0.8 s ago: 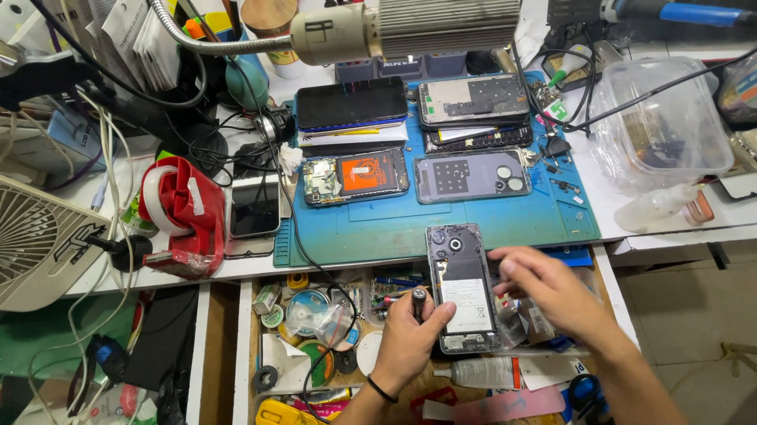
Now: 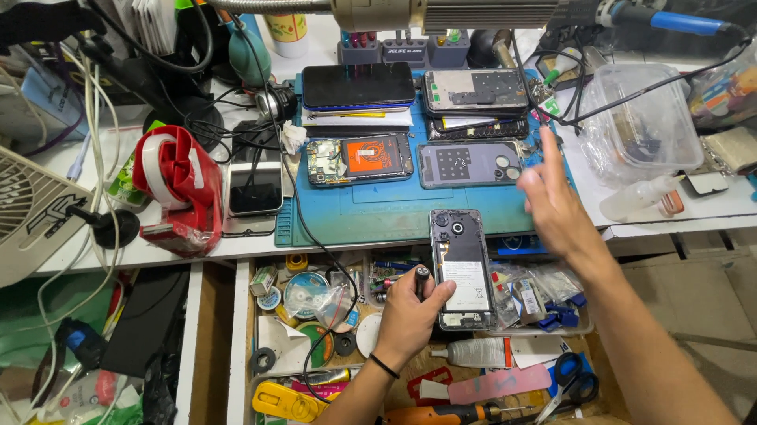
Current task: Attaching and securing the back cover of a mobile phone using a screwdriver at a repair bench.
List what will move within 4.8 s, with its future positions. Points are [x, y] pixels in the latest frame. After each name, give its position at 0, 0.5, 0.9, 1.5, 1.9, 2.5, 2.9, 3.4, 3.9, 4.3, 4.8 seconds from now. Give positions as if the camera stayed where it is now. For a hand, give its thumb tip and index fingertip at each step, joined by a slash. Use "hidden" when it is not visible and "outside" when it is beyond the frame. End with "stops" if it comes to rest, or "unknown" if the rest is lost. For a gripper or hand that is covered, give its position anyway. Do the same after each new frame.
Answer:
opened phone with white battery: [461, 269] [464, 267] [471, 266] [467, 267] [468, 266] [472, 268] [473, 272] stops
small black precision screwdriver: [421, 282] [409, 276] [391, 187] [456, 197] [465, 197] [475, 196] [495, 199] [488, 199] [488, 198] [496, 201] [506, 204]
left hand: [449, 283]/[424, 300] [442, 271]/[416, 296] [396, 191]/[388, 160] [466, 206]/[456, 170] [474, 203]/[457, 166] [484, 203]/[472, 168] [500, 206]/[505, 173] [492, 205]/[496, 175] [492, 204]/[497, 173] [501, 207]/[514, 194] [513, 218]/[520, 179]
right hand: [529, 168]/[546, 125] [486, 267]/[506, 214] [490, 271]/[485, 221] [484, 273]/[462, 241] [487, 272]/[465, 239] [490, 272]/[467, 238] [487, 274]/[469, 241] [489, 272]/[469, 239] [488, 273]/[468, 240] [488, 276]/[471, 242] [492, 278]/[471, 242]

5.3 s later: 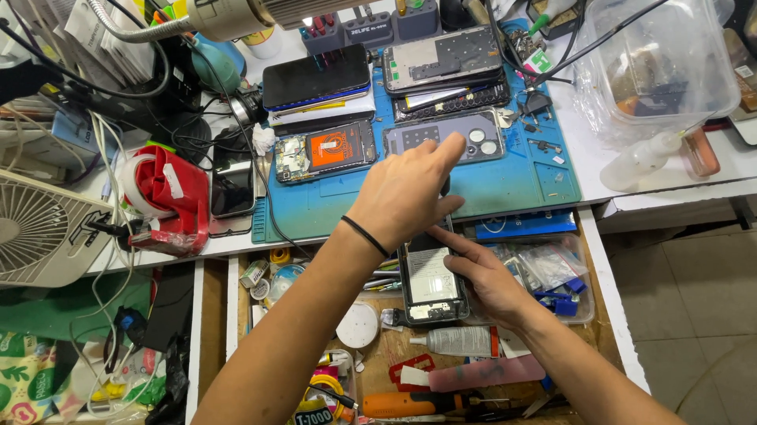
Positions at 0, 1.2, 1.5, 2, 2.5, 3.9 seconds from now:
small black precision screwdriver: [446, 187] [444, 186] [430, 175] [446, 189] [453, 201] [435, 194]
left hand: [454, 204]/[450, 166] [439, 186]/[459, 162] [431, 182]/[442, 157] [435, 192]/[433, 185] [434, 199]/[434, 198] [433, 202]/[415, 208]

